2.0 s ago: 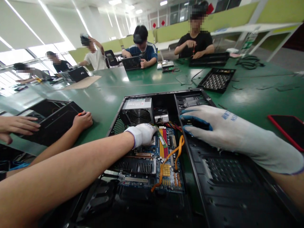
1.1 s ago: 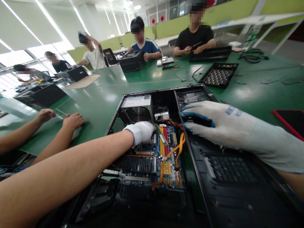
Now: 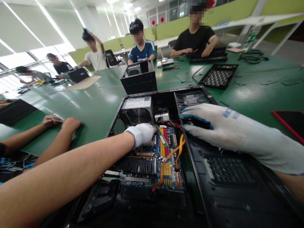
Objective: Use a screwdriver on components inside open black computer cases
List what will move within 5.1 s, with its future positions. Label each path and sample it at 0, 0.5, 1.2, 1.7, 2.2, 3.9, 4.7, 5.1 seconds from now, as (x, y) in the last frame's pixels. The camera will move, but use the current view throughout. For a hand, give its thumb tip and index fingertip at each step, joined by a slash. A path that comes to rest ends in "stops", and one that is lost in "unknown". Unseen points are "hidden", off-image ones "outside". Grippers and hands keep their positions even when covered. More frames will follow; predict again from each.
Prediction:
black computer case with blue motherboard and orange cables: (164, 161) (164, 161) (164, 156) (148, 150) (87, 136) (51, 122) stops
black computer case with dark motherboard: (139, 77) (139, 77) (139, 77) (139, 77) (139, 77) (142, 88) (153, 129) (153, 143)
left hand: (152, 145)/(154, 135) (154, 146)/(154, 135) (152, 138)/(149, 140) (99, 203)/(115, 192) (127, 188)/(128, 173) (125, 153)/(125, 146) (111, 163)/(115, 165) (96, 186)/(97, 192)
right hand: (185, 129)/(179, 118) (185, 129)/(180, 118) (238, 153)/(223, 123) (196, 136)/(190, 118) (111, 113)/(112, 108) (137, 91)/(142, 86) (152, 161)/(162, 155) (158, 203)/(164, 193)

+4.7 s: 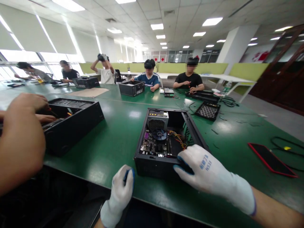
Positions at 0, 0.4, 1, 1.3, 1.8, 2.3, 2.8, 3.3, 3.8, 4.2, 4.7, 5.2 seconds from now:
black computer case with dark motherboard: (167, 142) (172, 154) (175, 165) (175, 165) stops
black CPU fan with green logo: (159, 135) (159, 135) (159, 135) (159, 135) (160, 151) (173, 144) (176, 137) (180, 134) hidden hidden hidden hidden
left hand: (131, 169)/(133, 173) (146, 177)/(145, 183) (169, 194)/(162, 202) (169, 192)/(161, 201) (166, 191)/(161, 200) (167, 193)/(162, 200) (167, 191)/(162, 200) (166, 191)/(162, 198) (167, 161)/(168, 152) (158, 158)/(161, 150) (159, 157)/(161, 151) (160, 157)/(160, 152)
right hand: (176, 166)/(182, 163) (186, 198)/(189, 191) outside/(196, 212) (180, 178)/(186, 172) (166, 161)/(167, 162) (176, 156)/(177, 154) (179, 141)/(179, 141) (178, 133)/(179, 133) (184, 138)/(183, 134) stops

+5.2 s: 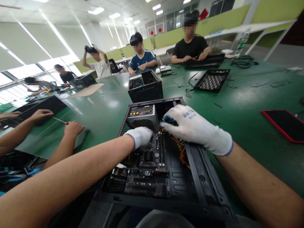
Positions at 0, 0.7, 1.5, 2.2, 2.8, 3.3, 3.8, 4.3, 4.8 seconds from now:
black computer case with dark motherboard: (161, 154) (161, 154) (161, 154) (161, 154) (155, 151) (136, 139) (101, 131) (60, 128) (60, 128)
black computer case with green motherboard and red card: (145, 87) (145, 87) (145, 87) (145, 87) (145, 87) (145, 87) (145, 87) (143, 88) (142, 98)
left hand: (149, 143)/(150, 138) (149, 145)/(151, 138) (149, 145)/(152, 139) (149, 148)/(152, 140) (160, 137)/(158, 134) (128, 190)/(131, 188) (127, 159)/(133, 156) (125, 157)/(127, 158) (126, 157)/(127, 160)
right hand: (162, 124)/(165, 120) (162, 125)/(165, 120) (161, 124)/(165, 120) (162, 124)/(165, 121) (184, 131)/(192, 111) (154, 122)/(156, 111) (106, 114)/(116, 108) (142, 93)/(143, 88) (139, 103)/(143, 97)

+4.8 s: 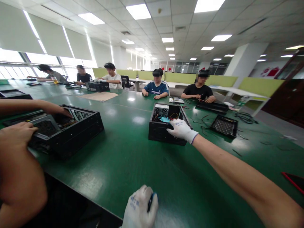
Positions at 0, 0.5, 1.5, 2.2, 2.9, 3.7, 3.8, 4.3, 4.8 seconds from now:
black computer case with green motherboard and red card: (168, 124) (186, 166) (203, 206) stops
CPU fan with light blue blades: (164, 120) (164, 120) (171, 168) (196, 159) (191, 154) (192, 155) stops
left hand: (153, 194)/(153, 199) (162, 215)/(161, 222) outside outside outside (184, 189)/(182, 178) (182, 189)/(180, 178) (176, 182)/(177, 169) (179, 181)/(182, 170)
right hand: (167, 129)/(170, 124) (193, 204)/(189, 188) (188, 190)/(189, 192) (207, 183)/(209, 182) (198, 169)/(201, 163) (204, 165)/(206, 161) stops

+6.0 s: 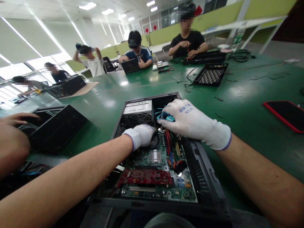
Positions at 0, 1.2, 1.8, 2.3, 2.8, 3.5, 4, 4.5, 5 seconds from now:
black computer case with green motherboard and red card: (156, 155) (156, 155) (156, 155) (151, 151) (128, 147) (88, 139) (53, 128) stops
black computer case with dark motherboard and brown card: (131, 65) (131, 65) (131, 65) (131, 65) (131, 65) (131, 65) (137, 91) (134, 93) (133, 94)
CPU fan with light blue blades: (164, 117) (164, 116) (165, 114) outside stops
left hand: (151, 142)/(154, 135) (152, 145)/(154, 136) (152, 149)/(154, 133) (161, 138)/(159, 130) (135, 195)/(132, 192) (127, 160)/(128, 157) (125, 156)/(126, 156) (124, 156)/(126, 158) (123, 156)/(125, 158)
right hand: (159, 121)/(164, 116) (159, 121)/(164, 116) (159, 119)/(165, 118) (184, 123)/(183, 109) (153, 126)/(156, 110) (107, 110)/(113, 104) (128, 97)/(129, 91) (129, 95)/(130, 90) (129, 95)/(130, 90)

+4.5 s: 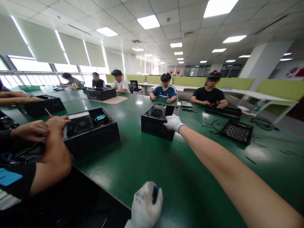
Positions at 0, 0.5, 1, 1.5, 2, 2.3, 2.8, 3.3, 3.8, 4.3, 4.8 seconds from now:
black computer case with dark motherboard and brown card: (160, 120) (159, 121) (175, 146) (198, 177) (206, 185) (210, 197) (207, 197) stops
black CPU fan with red logo: hidden hidden (191, 168) (191, 168) (191, 168) (191, 168) (188, 175) (197, 167) (206, 159) (207, 158) hidden
left hand: (157, 188)/(157, 191) (157, 188)/(157, 191) (159, 190)/(156, 190) (170, 210)/(170, 211) (195, 208)/(184, 215) outside outside outside outside outside (200, 189)/(198, 181)
right hand: (165, 124)/(166, 120) (166, 125)/(168, 121) (191, 160)/(192, 157) outside/(240, 225) outside outside (195, 192)/(194, 182) (203, 184)/(202, 181) (208, 167)/(208, 163) (202, 159)/(207, 157) (213, 162)/(212, 158)

